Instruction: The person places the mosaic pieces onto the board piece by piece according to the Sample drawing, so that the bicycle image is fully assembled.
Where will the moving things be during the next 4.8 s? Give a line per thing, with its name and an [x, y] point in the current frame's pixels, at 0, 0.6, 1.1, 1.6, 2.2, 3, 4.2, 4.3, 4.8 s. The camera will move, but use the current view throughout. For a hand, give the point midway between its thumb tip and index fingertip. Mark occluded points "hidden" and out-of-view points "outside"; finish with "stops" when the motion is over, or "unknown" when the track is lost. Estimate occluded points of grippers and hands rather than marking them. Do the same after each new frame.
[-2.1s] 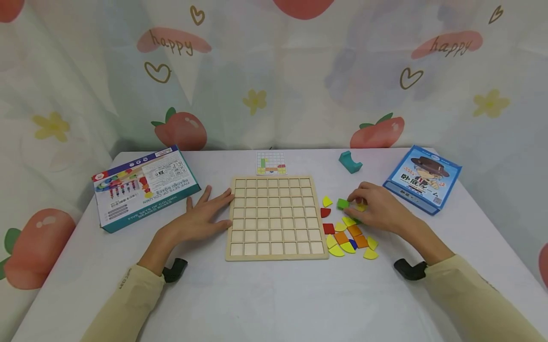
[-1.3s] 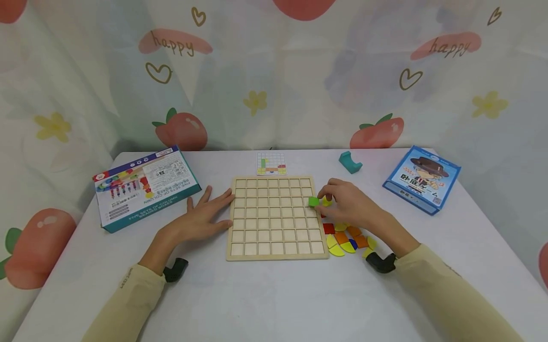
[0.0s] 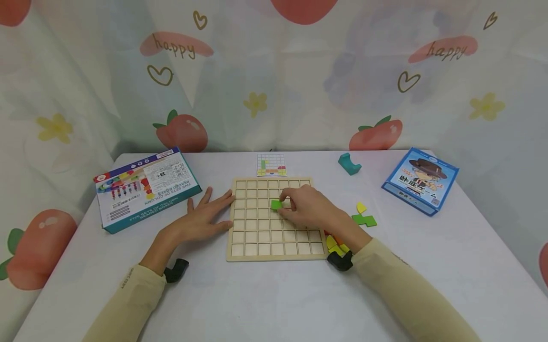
green square tile: [277, 204] [268, 204] [259, 203] [253, 203] stops
right hand: [289, 208] [282, 206] [273, 204] [266, 205] [264, 204] [269, 204] [330, 211] [336, 213] [362, 218]

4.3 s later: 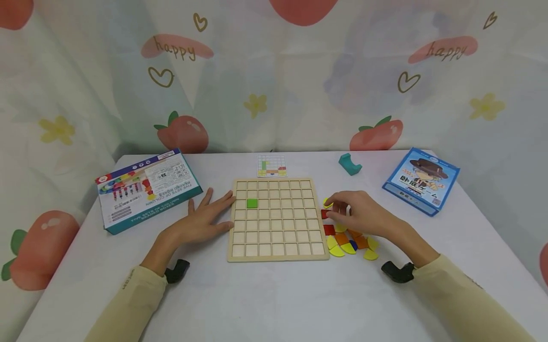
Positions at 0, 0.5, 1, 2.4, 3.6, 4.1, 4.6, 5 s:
green square tile: [358, 219] [358, 219] [359, 219] [360, 221] [354, 218] [338, 217] [324, 216] [311, 218]
right hand: [336, 213] [362, 218] [370, 221] [371, 224] [366, 223] [351, 221] [336, 221] [325, 221]

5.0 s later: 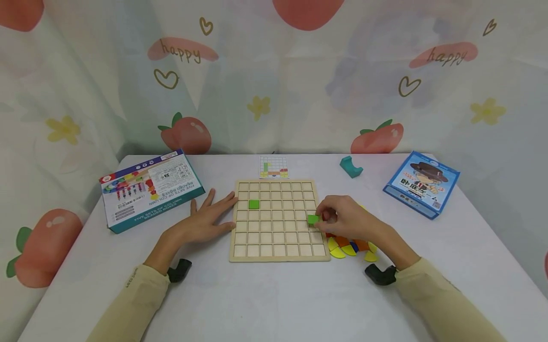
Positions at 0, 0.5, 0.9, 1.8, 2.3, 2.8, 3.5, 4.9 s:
green square tile: [313, 219] [294, 219] [279, 216] [260, 216] [255, 214] stops
right hand: [326, 223] [308, 222] [294, 219] [274, 217] [269, 216] [267, 216] [266, 216] [308, 214]

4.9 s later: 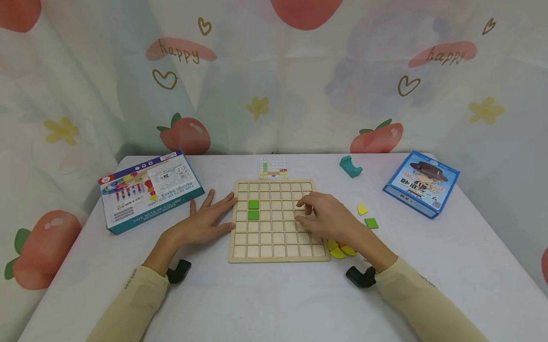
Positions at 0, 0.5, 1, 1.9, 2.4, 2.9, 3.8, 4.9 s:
right hand: [307, 214] [333, 212] [352, 212] [369, 213] [369, 213] [368, 212] [364, 217] [360, 215]

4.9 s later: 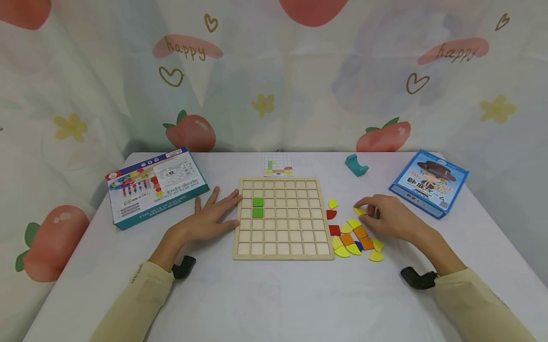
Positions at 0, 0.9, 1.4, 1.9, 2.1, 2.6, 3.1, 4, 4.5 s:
yellow quarter-circle tile: [360, 211] [360, 212] [360, 211] [349, 209] [340, 208] [324, 208] [303, 204] [277, 201] [270, 201]
right hand: [365, 215] [366, 216] [367, 217] [357, 213] [349, 213] [331, 212] [311, 207] [284, 202] [277, 203]

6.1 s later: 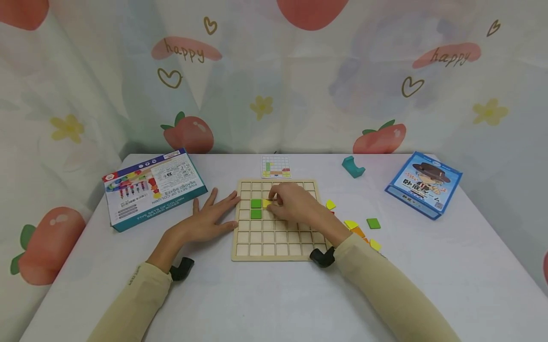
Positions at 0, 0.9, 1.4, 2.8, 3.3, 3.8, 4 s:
right hand: [278, 204] [316, 206] [340, 210] [384, 225] stops

